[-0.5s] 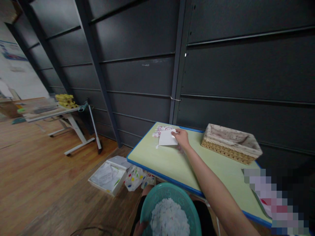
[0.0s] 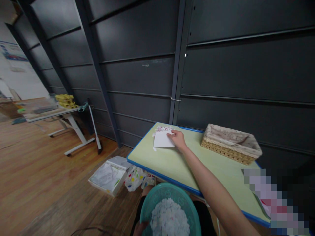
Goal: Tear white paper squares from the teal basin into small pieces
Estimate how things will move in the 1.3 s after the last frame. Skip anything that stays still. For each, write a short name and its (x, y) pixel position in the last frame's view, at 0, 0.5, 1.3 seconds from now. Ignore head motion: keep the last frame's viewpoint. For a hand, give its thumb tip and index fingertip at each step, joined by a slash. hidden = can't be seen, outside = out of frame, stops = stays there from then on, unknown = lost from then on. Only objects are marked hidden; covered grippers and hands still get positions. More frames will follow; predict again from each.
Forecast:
white paper square: (164, 139) (164, 141) (159, 149)
right hand: (168, 134)/(168, 134) (168, 137)/(170, 138) (165, 149)/(168, 145)

